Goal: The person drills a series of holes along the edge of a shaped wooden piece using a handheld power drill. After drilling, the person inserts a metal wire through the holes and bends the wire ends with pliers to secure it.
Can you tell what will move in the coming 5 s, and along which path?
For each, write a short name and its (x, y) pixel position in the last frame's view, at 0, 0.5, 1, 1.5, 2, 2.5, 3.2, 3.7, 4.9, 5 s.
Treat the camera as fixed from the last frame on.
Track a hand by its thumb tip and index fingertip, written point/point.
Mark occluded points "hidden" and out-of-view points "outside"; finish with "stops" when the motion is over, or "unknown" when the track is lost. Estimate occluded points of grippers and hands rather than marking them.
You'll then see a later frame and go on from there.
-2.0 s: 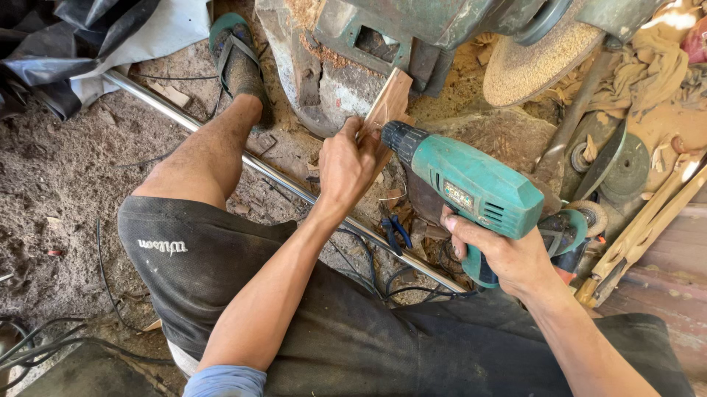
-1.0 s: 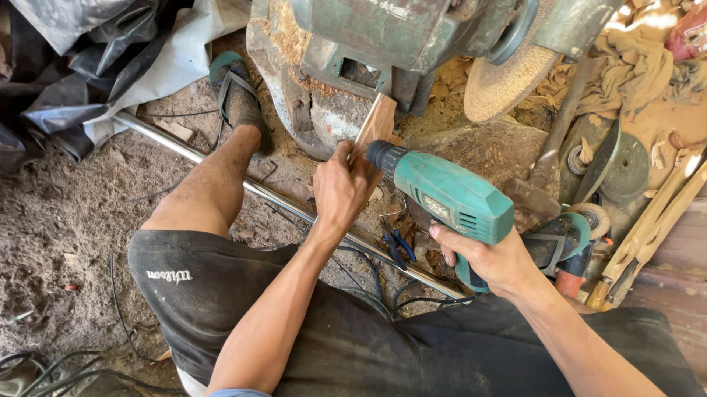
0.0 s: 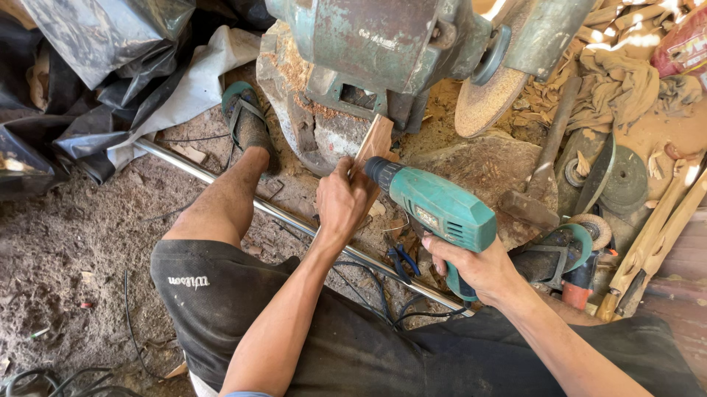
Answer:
teal power drill: (439, 208) (459, 215) (463, 211) (455, 208) (450, 207) (447, 205) (444, 202) (441, 200) (513, 221) (513, 223)
shaped wooden piece: (361, 168) (361, 168) (360, 204) (359, 205) (360, 202) (361, 201) (361, 200) (363, 200) (353, 214) (350, 216)
left hand: (354, 179)/(355, 165) (359, 169)/(360, 164) (352, 187)/(348, 177) (354, 189)/(351, 178) (354, 190)/(351, 178) (354, 190)/(352, 181) (355, 189)/(353, 181) (356, 191)/(352, 181) (349, 177)/(337, 163) (344, 177)/(341, 167)
right hand: (425, 246)/(425, 236) (443, 252)/(437, 228) (448, 247)/(442, 227) (441, 241)/(434, 224) (433, 240)/(429, 227) (431, 237)/(431, 224) (428, 234)/(429, 224) (424, 231)/(426, 221) (489, 254)/(483, 229) (486, 255)/(480, 230)

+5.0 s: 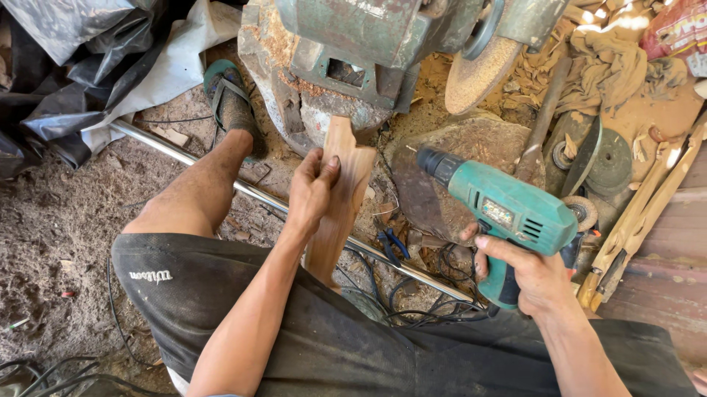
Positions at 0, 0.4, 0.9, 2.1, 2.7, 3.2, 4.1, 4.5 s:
teal power drill: (508, 207) (485, 213) (506, 221) (437, 207) (440, 205) (436, 206) stops
shaped wooden piece: (340, 201) (345, 193) (344, 194) (356, 135) (358, 133) stops
left hand: (334, 161)/(331, 149) (317, 139)/(324, 141) (341, 213)/(339, 192) (325, 173)/(318, 149) (332, 170)/(324, 145) (331, 173)/(329, 150) stops
right hand: (480, 240)/(474, 214) (464, 247)/(458, 224) (486, 257)/(475, 226) (418, 243)/(414, 219) (420, 243)/(417, 218) (417, 242)/(415, 229) stops

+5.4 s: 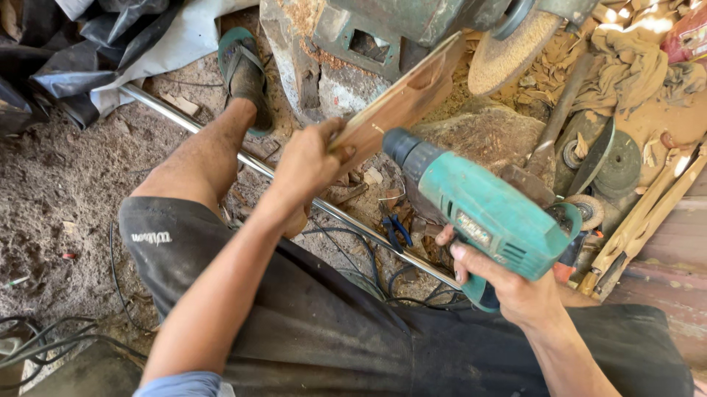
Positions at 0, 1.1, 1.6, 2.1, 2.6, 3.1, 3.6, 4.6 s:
teal power drill: (486, 213) (442, 241) (438, 240) (437, 237) (428, 237) (424, 236) (422, 235) (579, 260)
shaped wooden piece: (381, 119) (351, 134) (352, 133) (352, 132) (353, 133) (354, 132) (354, 131) (387, 189)
left hand: (352, 150)/(347, 124) (307, 177)/(293, 160) (307, 175)/(293, 160) (308, 176)/(296, 158) (311, 176)/(298, 158) (308, 177)/(298, 154) (309, 177)/(298, 156) (353, 220)/(356, 193)
right hand: (458, 250)/(457, 213) (417, 285)/(410, 251) (414, 285)/(408, 251) (412, 280)/(407, 251) (405, 279)/(401, 266) (402, 277)/(403, 267) (401, 274)/(401, 265) (555, 302)/(548, 244)

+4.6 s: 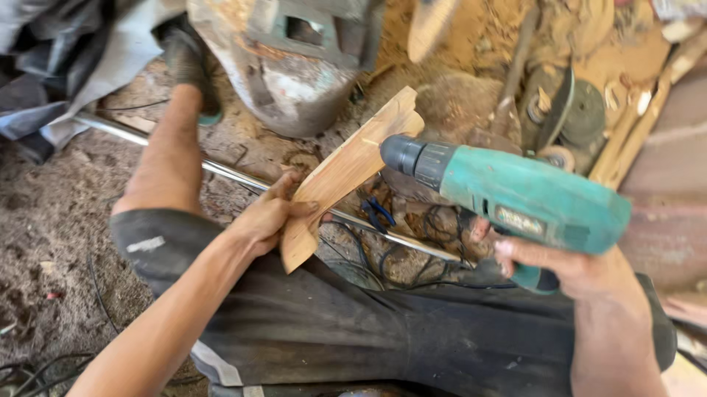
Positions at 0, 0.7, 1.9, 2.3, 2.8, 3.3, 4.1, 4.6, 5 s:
teal power drill: (519, 198) (498, 168) (490, 169) (479, 171) (476, 173) (472, 173) (469, 180) (488, 177) (489, 169)
shaped wooden piece: (345, 171) (399, 172) (400, 167) (400, 167) (400, 168) (399, 168) (400, 170) (396, 172) (385, 181)
left hand: (316, 207)/(316, 182) (391, 188)/(389, 187) (397, 186)/(387, 174) (397, 185)/(387, 175) (395, 186)/(387, 176) (395, 187)/(386, 175) (404, 180)/(376, 165) (402, 183)/(376, 166) (390, 194)/(360, 175)
right hand: (503, 244)/(490, 190) (487, 201)/(480, 180) (476, 199)/(471, 185) (466, 201)/(464, 180) (464, 204)/(460, 185) (459, 201)/(456, 187) (460, 210)/(456, 199) (474, 209)/(471, 189) (477, 200)/(473, 189)

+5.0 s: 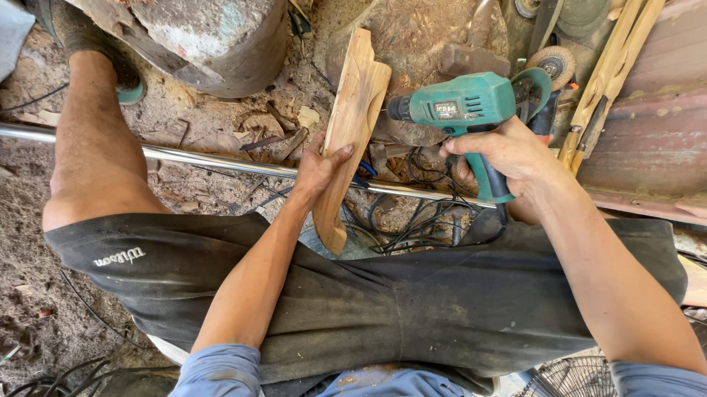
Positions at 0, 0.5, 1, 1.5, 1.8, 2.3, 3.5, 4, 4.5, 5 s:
teal power drill: (462, 104) (455, 105) (449, 104) (443, 102) (439, 103) (435, 110) (442, 63) (436, 64) (419, 67) (414, 71)
shaped wooden piece: (349, 135) (349, 138) (350, 137) (351, 136) (352, 136) (347, 141) (340, 167) (344, 161) stops
left hand: (355, 151)/(321, 132) (356, 150)/(325, 132) (357, 151)/(337, 136) (358, 151)/(336, 138) (359, 152)/(336, 137) (362, 125)/(338, 113) (348, 162)/(332, 146) (352, 160)/(336, 143) (353, 160)/(334, 142) (353, 158)/(340, 146)
right hand: (452, 147)/(446, 132) (445, 148)/(441, 130) (436, 146)/(436, 138) (430, 144)/(429, 131) (425, 145)/(422, 132) (423, 150)/(417, 130) (432, 112)/(429, 99) (426, 110)/(424, 92) (408, 114)/(407, 103) (409, 120)/(410, 111)

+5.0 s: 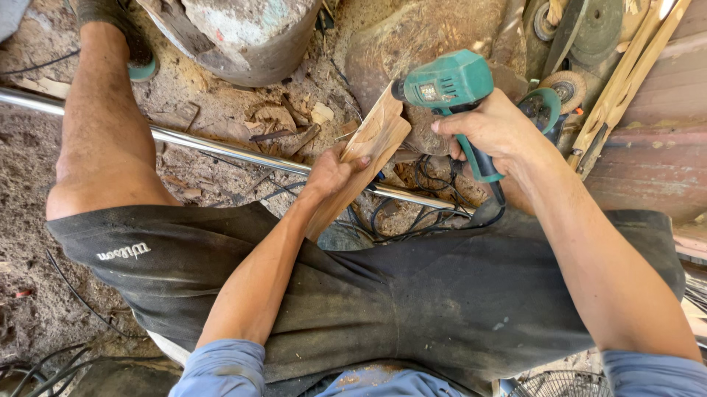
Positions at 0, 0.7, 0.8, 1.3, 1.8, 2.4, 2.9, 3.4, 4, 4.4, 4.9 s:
teal power drill: (449, 83) (489, 109) (487, 105) (487, 99) (486, 92) (486, 91) (486, 90) (482, 86) (471, 83) (470, 83) (462, 84)
shaped wooden piece: (360, 162) (344, 152) (341, 146) (346, 142) (351, 145) stops
left hand: (369, 161)/(354, 148) (358, 139)/(337, 122) (356, 140)/(334, 124) (359, 136)/(329, 123) (364, 136)/(332, 124) (365, 133)/(335, 120) (366, 130)/(338, 116) (365, 132)/(331, 119) stops
right hand: (437, 129)/(438, 121) (471, 153)/(469, 131) (469, 148)/(465, 131) (469, 142)/(467, 126) (468, 134)/(466, 118) (468, 133)/(465, 122) (467, 133)/(465, 117) (463, 131)/(468, 122) (451, 129)/(455, 123) (450, 128)/(455, 120) (443, 127)/(446, 123)

